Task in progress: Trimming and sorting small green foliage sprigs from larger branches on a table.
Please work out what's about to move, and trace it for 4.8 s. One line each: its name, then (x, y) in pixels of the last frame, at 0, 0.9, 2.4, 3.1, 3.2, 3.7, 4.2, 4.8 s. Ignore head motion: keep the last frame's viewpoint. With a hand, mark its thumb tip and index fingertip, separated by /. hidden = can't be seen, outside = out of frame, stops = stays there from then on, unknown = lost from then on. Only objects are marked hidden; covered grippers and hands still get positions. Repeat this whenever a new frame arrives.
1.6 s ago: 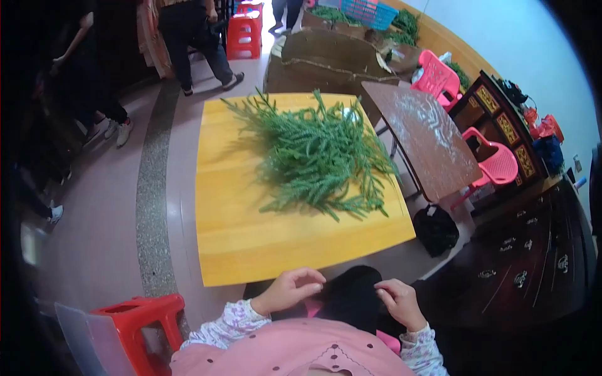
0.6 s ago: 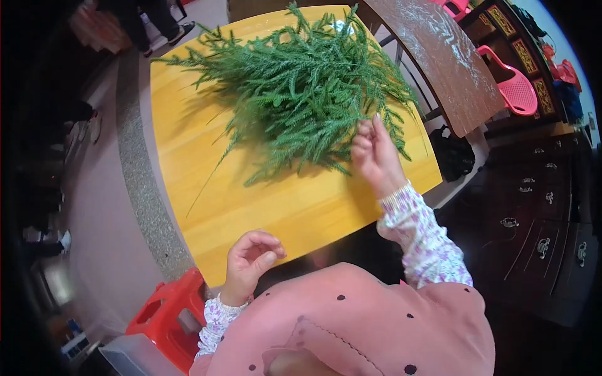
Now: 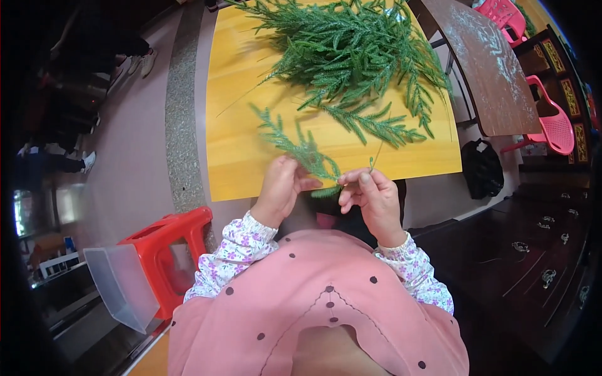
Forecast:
green foliage sprig with wire stem: (306, 155) (300, 160) (316, 181) (311, 184) (311, 184) (316, 192) (322, 193) (325, 197)
left hand: (301, 150)/(316, 146) (291, 146)/(286, 136) (313, 171)/(313, 174) (310, 171)/(308, 177) (311, 170)/(308, 175) (323, 183)/(317, 176) (324, 169)/(318, 169) (321, 168)/(329, 183)
right hand: (367, 172)/(349, 176) (359, 165)/(345, 154) (333, 184)/(330, 165) (321, 183)/(321, 167) (322, 182)/(323, 169) (332, 181)/(338, 176) (342, 184)/(337, 173) (345, 185)/(342, 172)

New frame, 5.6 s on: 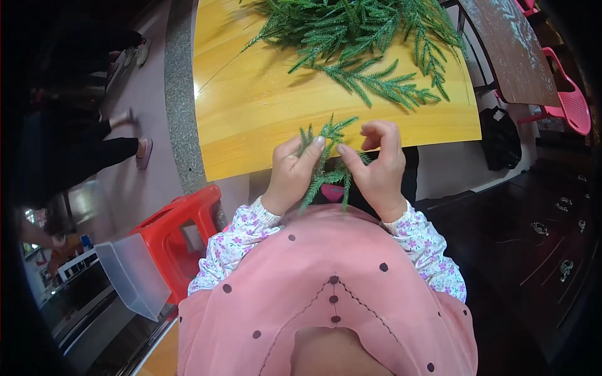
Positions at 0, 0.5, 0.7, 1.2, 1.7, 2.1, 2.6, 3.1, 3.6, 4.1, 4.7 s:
green foliage sprig with wire stem: (330, 162) (324, 166) (322, 174) (321, 164) (328, 170) (328, 174) (327, 169) (323, 166) (319, 158) (389, 141) (448, 111)
green foliage sprig with wire stem: (376, 83) (376, 83) (376, 83) (376, 83) (376, 83) (376, 83) (376, 83) (376, 83) (376, 83) (376, 83) (367, 105)
left hand: (322, 144)/(320, 155) (319, 141)/(312, 149) (319, 152)/(311, 159) (322, 138)/(323, 140) (330, 146)/(329, 147) (319, 143)/(320, 160) (330, 140)/(332, 152) (327, 139)/(317, 147) (316, 129)/(317, 142) (331, 126)/(334, 126) (327, 104)/(329, 93)
right hand: (348, 140)/(361, 134) (340, 148)/(334, 130) (337, 179)/(326, 167) (340, 158)/(341, 144) (350, 159)/(351, 149) (348, 160)/(342, 148) (344, 158)/(342, 143) (341, 148)/(340, 139) (343, 138)/(341, 127) (406, 118)/(404, 112) (465, 110)/(476, 105)

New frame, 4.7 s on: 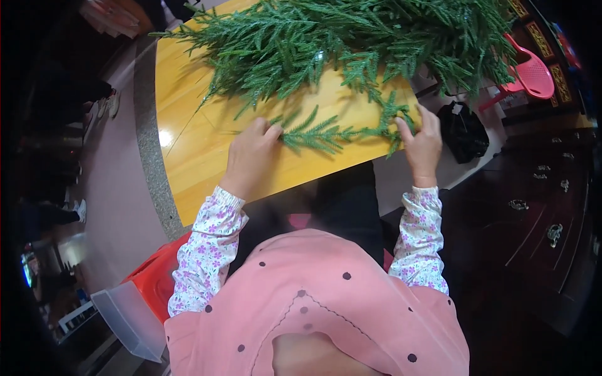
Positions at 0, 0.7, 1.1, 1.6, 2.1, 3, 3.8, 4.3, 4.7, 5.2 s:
green foliage sprig with wire stem: (310, 135) (269, 172) (269, 178) (361, 108) (275, 168) (281, 173) (284, 177) (291, 206) (290, 200) (288, 207)
left hand: (277, 141)/(277, 131) (256, 173)/(257, 167) (284, 200)/(285, 195) (281, 187)/(289, 183) (269, 157)/(270, 150) (274, 170)/(270, 165) (278, 166)/(279, 174) (284, 181)/(285, 187) (285, 169)/(287, 175) (284, 169)/(285, 187)
right hand: (409, 117)/(420, 109) (281, 183)/(279, 166) (272, 172)/(268, 163) (448, 144)/(443, 122) (296, 197)/(290, 192) (291, 166)/(291, 158) (294, 171)/(288, 160) (301, 189)/(301, 182) (304, 183)/(300, 175) (293, 187)/(297, 185)

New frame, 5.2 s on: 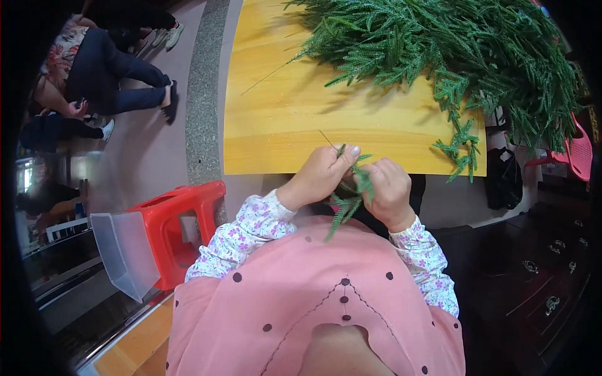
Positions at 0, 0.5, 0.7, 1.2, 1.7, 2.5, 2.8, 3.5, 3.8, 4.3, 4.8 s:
green foliage sprig with wire stem: (460, 149) (460, 149) (460, 149) (460, 149) (460, 149) (460, 149) (460, 149) (460, 149) (438, 130) (455, 139) (455, 139)
green foliage sprig with wire stem: (350, 191) (361, 175) (359, 161) (355, 156) (349, 162) (360, 174) (360, 171) (463, 148) (441, 124) (456, 134) (456, 134)
left hand: (357, 152)/(349, 170) (359, 154)/(350, 162) (353, 144)/(343, 155) (355, 142)/(349, 155) (352, 141)/(341, 152) (354, 151)/(346, 158) (358, 156)/(347, 163) (345, 149)/(346, 151) (345, 154)/(346, 154) (285, 151)/(283, 143) (288, 190)/(286, 185)
right hand: (360, 173)/(365, 172) (366, 163)/(363, 172) (381, 164)/(389, 156) (366, 154)/(367, 143) (358, 158)/(363, 150) (380, 171)/(376, 157) (369, 166)/(377, 157) (474, 153)/(476, 153) (450, 130)/(458, 128) (491, 163)/(500, 156) (398, 217)/(402, 216)

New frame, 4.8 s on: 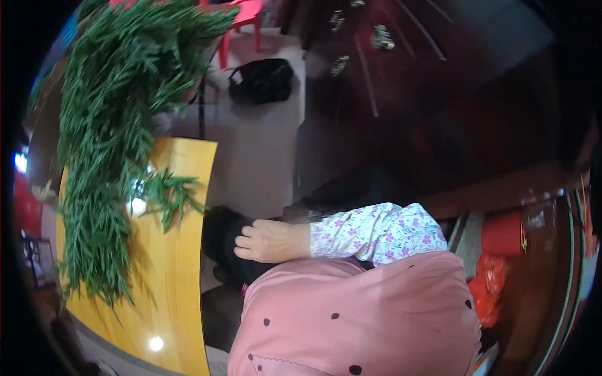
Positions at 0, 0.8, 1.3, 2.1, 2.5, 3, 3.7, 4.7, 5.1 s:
left hand: (234, 329)/(230, 329) (250, 288)/(246, 286) (252, 291)/(249, 288) (260, 288)/(256, 283) (269, 297)/(266, 293) (283, 303)/(279, 299) (279, 339)/(275, 338) (283, 364)/(279, 365) (258, 346)/(258, 347)
right hand: (252, 253)/(252, 249) (462, 233)/(467, 237) (457, 280)/(465, 284) (461, 313)/(467, 311) (444, 312)/(447, 314) (444, 325)/(450, 325) (502, 256)/(506, 250) (175, 250)/(150, 236) (181, 192)/(161, 173)

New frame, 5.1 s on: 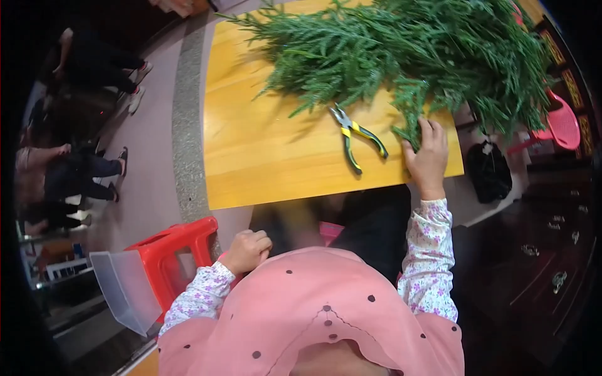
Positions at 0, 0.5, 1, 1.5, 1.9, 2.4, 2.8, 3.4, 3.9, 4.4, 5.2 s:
green foliage sprig with wire stem: (410, 131) (310, 159) (307, 148) stops
green foliage sprig with wire stem: (409, 126) (310, 153) (305, 144) stops
green foliage sprig with wire stem: hidden hidden hidden (351, 41) (295, 109) (270, 120) (299, 153) (311, 154) (321, 165) (323, 173) (331, 196)
left hand: (266, 250)/(264, 250) (270, 234)/(271, 235) (269, 202)/(276, 202) (258, 211)/(265, 212) (289, 121)/(304, 115) (264, 114)/(269, 113) (293, 132)/(286, 125) (304, 153)/(296, 142) (307, 162)/(307, 153) (317, 166)/(314, 163) (331, 174)/(325, 172)
right hand: (409, 142)/(422, 118) (339, 166)/(335, 130) (380, 68)/(384, 53) (375, 54)/(374, 51) (369, 158)/(368, 149) (337, 199)/(338, 182) (341, 198)/(335, 178) (337, 153)/(333, 149) (335, 159)/(336, 156) (327, 175)/(333, 177) (345, 179)/(339, 168)

